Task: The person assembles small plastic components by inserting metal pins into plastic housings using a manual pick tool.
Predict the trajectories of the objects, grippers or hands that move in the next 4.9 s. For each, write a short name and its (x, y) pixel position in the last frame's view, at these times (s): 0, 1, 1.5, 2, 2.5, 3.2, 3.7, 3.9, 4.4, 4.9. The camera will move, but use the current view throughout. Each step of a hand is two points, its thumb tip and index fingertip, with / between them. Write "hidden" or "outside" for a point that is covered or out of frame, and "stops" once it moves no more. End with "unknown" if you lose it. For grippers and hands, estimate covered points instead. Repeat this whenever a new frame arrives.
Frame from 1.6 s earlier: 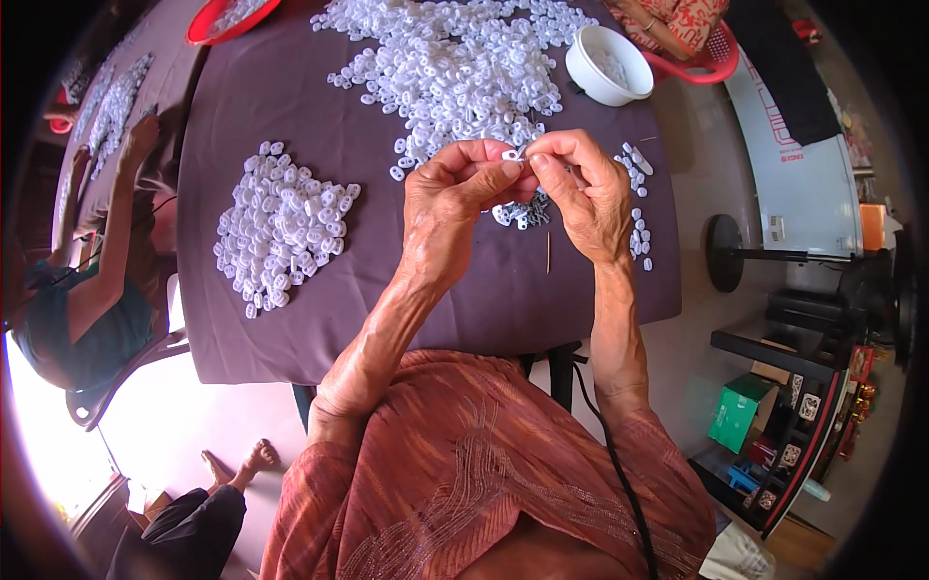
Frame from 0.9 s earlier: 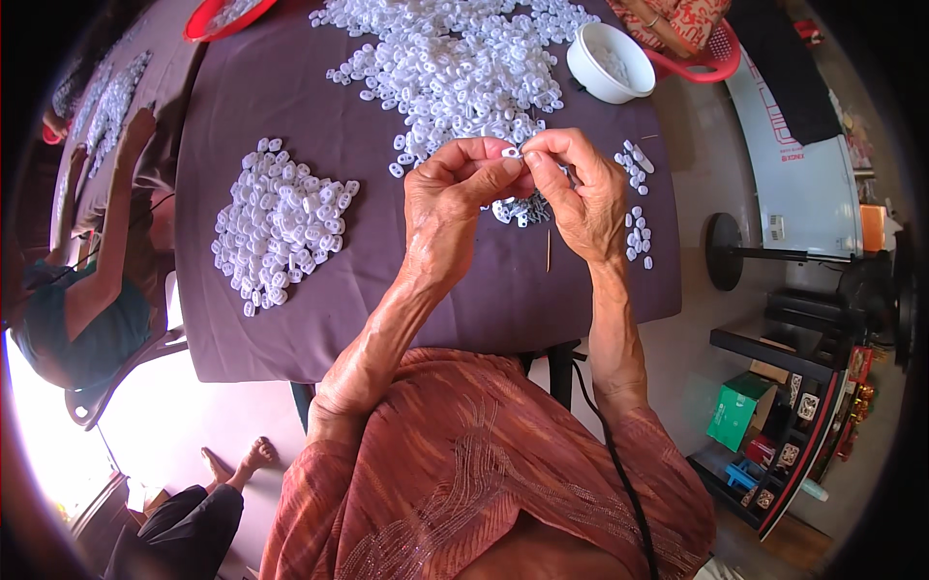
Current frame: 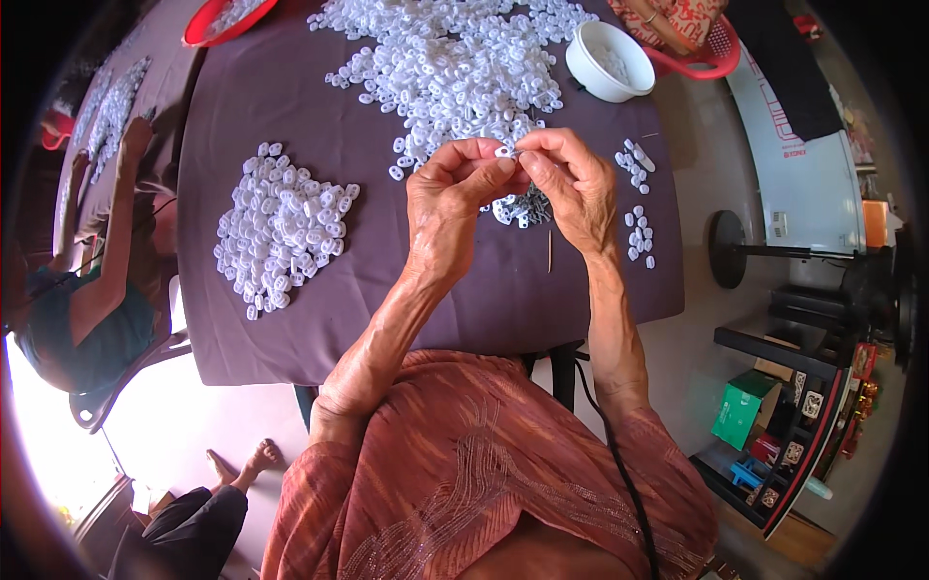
white plastic slider insert: (504, 152) (503, 153) (454, 120) (394, 85) (403, 96) (505, 129) (510, 132) (516, 132) (536, 140) (534, 139)
white oval plastic housing: hidden hidden hidden hidden (462, 159) (541, 149) (544, 149) (557, 146) (567, 130) (565, 131)
left hand: (503, 159)/(500, 152) (503, 156)/(507, 156) (420, 106)/(424, 106) (393, 89)/(400, 80) (409, 97)/(411, 94) (512, 131)/(511, 129) (512, 133)/(515, 131) (517, 134)/(520, 131) (541, 144)/(540, 139) (542, 145)/(543, 141)
right hand: (526, 155)/(522, 146) (528, 154)/(522, 142) (516, 162)/(510, 155) (445, 164)/(447, 164) (464, 167)/(471, 158) (548, 159)/(547, 141) (548, 165)/(553, 138) (557, 158)/(556, 134) (577, 138)/(568, 113) (575, 139)/(568, 116)

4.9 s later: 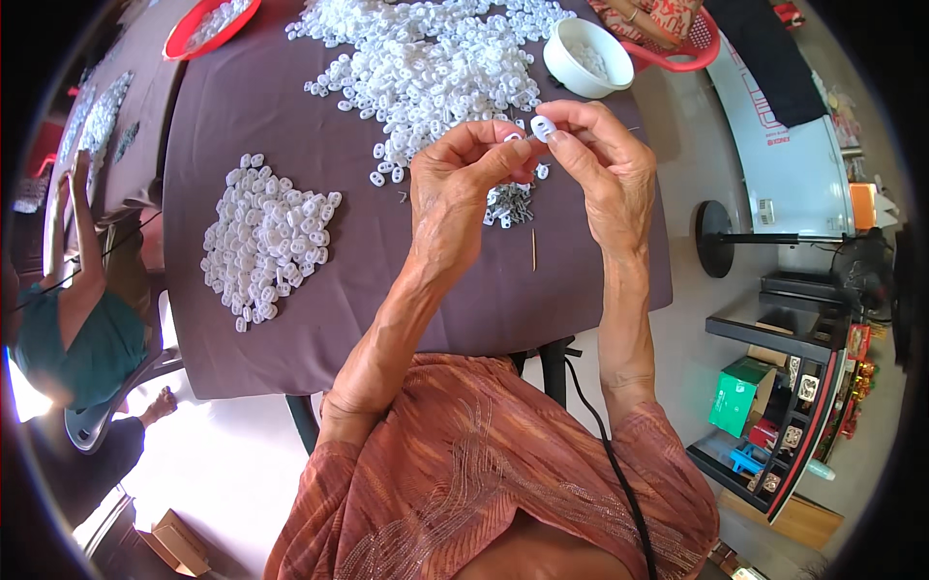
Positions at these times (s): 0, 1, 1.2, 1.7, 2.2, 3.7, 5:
white plastic slider insert: (512, 138) (519, 142) (524, 138) (524, 148) (523, 158) (528, 165) (518, 167)
white oval plastic housing: (543, 128) (528, 139) (529, 138) (528, 140) (529, 151) (530, 162) (520, 164)
left hand: (520, 143)/(521, 139) (526, 148)/(523, 138) (518, 140)/(522, 142) (500, 131)/(516, 139) (511, 138)/(520, 148) (511, 145)/(515, 161) (503, 151)/(512, 162)
right hand: (553, 136)/(546, 112) (544, 143)/(532, 124) (543, 148)/(531, 126) (522, 160)/(531, 125) (523, 170)/(531, 132) (524, 171)/(539, 160) (518, 185)/(529, 166)

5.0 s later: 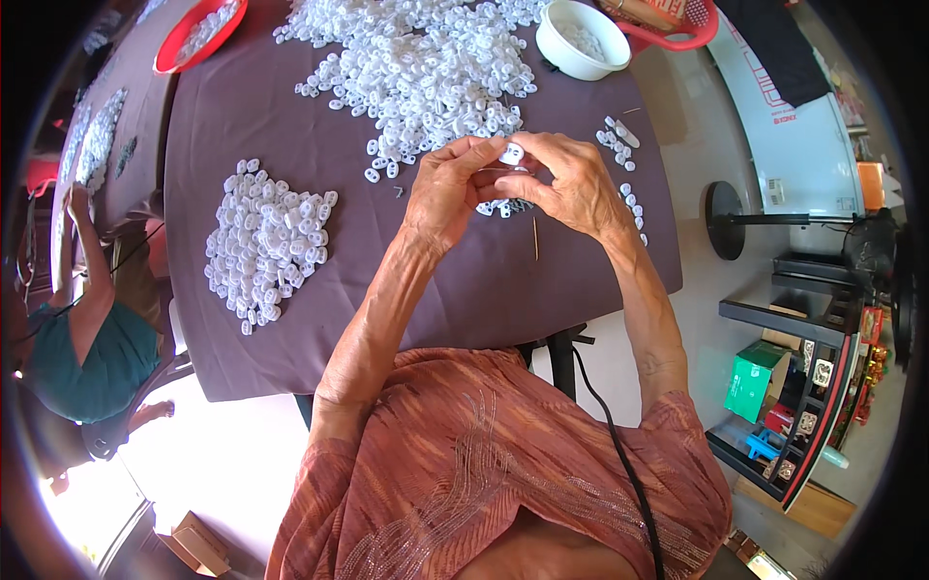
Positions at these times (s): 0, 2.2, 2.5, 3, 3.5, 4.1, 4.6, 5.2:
small metal spring: hidden hidden hidden hidden hidden hidden (472, 144) (502, 141)
white plastic slider insert: hidden hidden hidden hidden hidden hidden (466, 129) (486, 123)
left hand: (495, 140)/(505, 150) (453, 198)/(455, 196) (460, 203)/(462, 203) (449, 204)/(456, 207) (436, 169)/(436, 162) (445, 160)/(446, 152) (461, 139)/(459, 127) (475, 125)/(479, 119)
right hand: (511, 173)/(522, 153) (465, 194)/(470, 192) (473, 200)/(477, 198) (466, 205)/(465, 198) (519, 204)/(521, 200) (510, 191)/(510, 189) (488, 151)/(486, 146) (518, 146)/(515, 138)

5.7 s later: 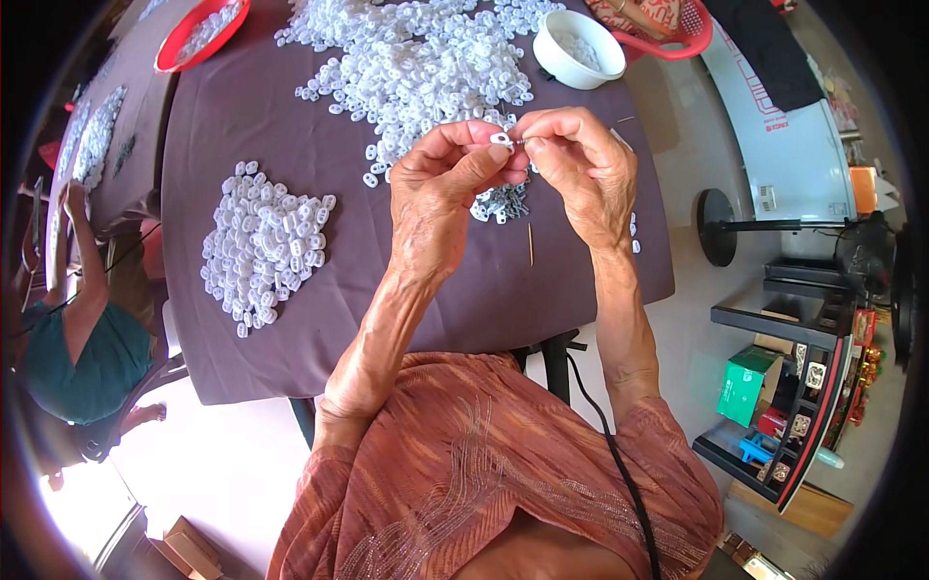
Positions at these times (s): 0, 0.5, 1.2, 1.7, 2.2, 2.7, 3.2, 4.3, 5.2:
white plastic slider insert: (501, 141) (504, 144) (493, 137) (473, 125) (457, 122) hidden hidden (496, 122) (494, 122)
white oval plastic housing: hidden hidden hidden hidden hidden hidden (460, 171) (524, 105) (528, 128)
left hand: (498, 145)/(496, 138) (500, 147)/(502, 142) (491, 144)/(492, 136) (466, 132)/(468, 125) (450, 128)/(459, 127) (415, 116)/(421, 115) (400, 114)/(407, 113) (500, 121)/(503, 122) (496, 121)/(501, 124)
right hand: (532, 144)/(531, 138) (528, 145)/(530, 139) (520, 144)/(515, 131) (494, 137)/(499, 126) (471, 121)/(467, 112) (475, 132)/(475, 125) (464, 173)/(469, 168) (536, 104)/(527, 87) (536, 136)/(533, 114)

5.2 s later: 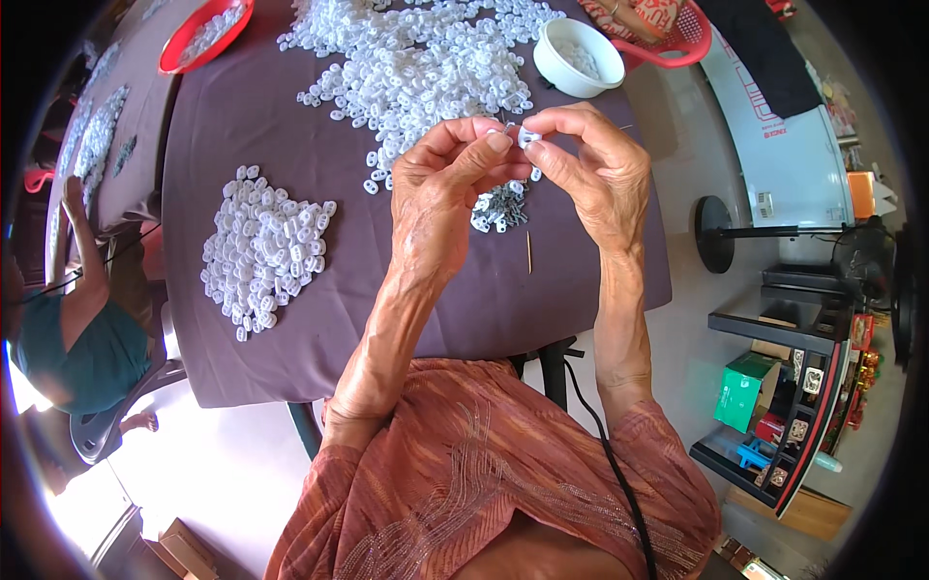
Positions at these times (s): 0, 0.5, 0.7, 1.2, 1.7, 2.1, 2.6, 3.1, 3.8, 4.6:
white plastic slider insert: (495, 132) (506, 138) (506, 140) (507, 140) (510, 139) (511, 138) (507, 135) (512, 148) (508, 160) (510, 165)
white oval plastic housing: (528, 138) (536, 124) (535, 122) (530, 124) (524, 131) (521, 132) (513, 134) (517, 139) (510, 153) (512, 162)
left hand: (497, 131)/(502, 134) (510, 142)/(511, 140) (512, 145)/(514, 143) (513, 144)/(514, 142) (512, 143)/(514, 139) (511, 145)/(510, 137) (501, 137)/(506, 141) (483, 126)/(500, 142) (490, 146)/(499, 151) (490, 155)/(500, 163)
right hand: (535, 146)/(533, 124) (547, 135)/(535, 109) (547, 131)/(532, 105) (543, 131)/(528, 108) (536, 136)/(521, 113) (535, 140)/(521, 122) (519, 150)/(511, 119) (515, 158)/(519, 121) (504, 168)/(508, 137) (505, 178)/(509, 149)

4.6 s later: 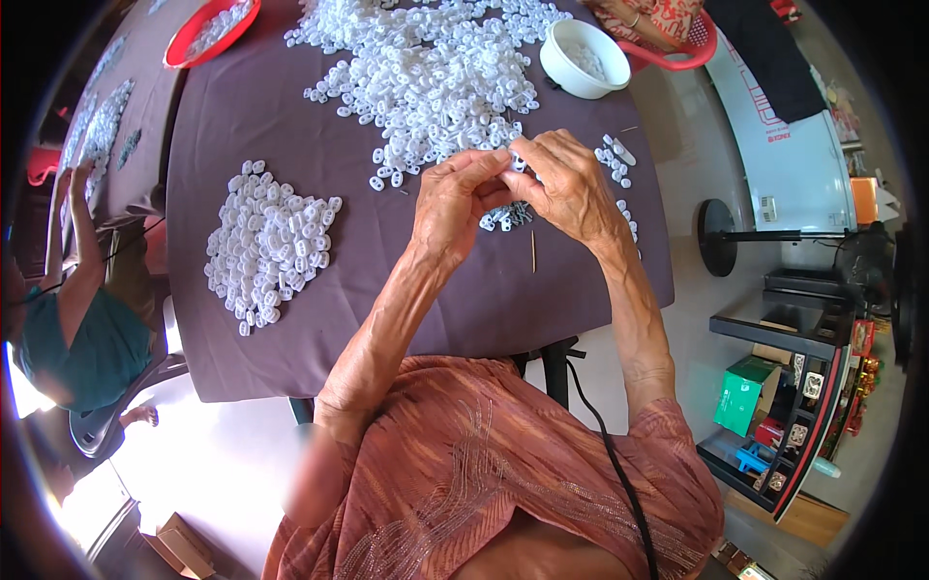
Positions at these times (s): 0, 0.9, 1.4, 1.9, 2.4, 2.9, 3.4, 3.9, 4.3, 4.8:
white plastic slider insert: (517, 164) (519, 175) (521, 176) (315, 184) hidden hidden hidden hidden hidden hidden
white oval plastic housing: (518, 161) (519, 173) (521, 176) (315, 184) hidden hidden hidden hidden hidden hidden
left hand: (497, 153)/(507, 162) (504, 158)/(513, 170) (504, 161)/(516, 173) (310, 190)/(310, 183) (369, 202)/(373, 192) (412, 200)/(411, 197) (458, 241)/(462, 245) (424, 193)/(412, 168) (418, 230)/(416, 208) (397, 242)/(395, 231)
right hand: (511, 176)/(516, 147) (511, 186)/(525, 166) (512, 189)/(528, 174) (499, 214)/(502, 199) (478, 237)/(479, 223) (477, 240)/(476, 226) (472, 244)/(468, 236) (488, 259)/(486, 257) (482, 270)/(482, 266) (492, 255)/(487, 255)

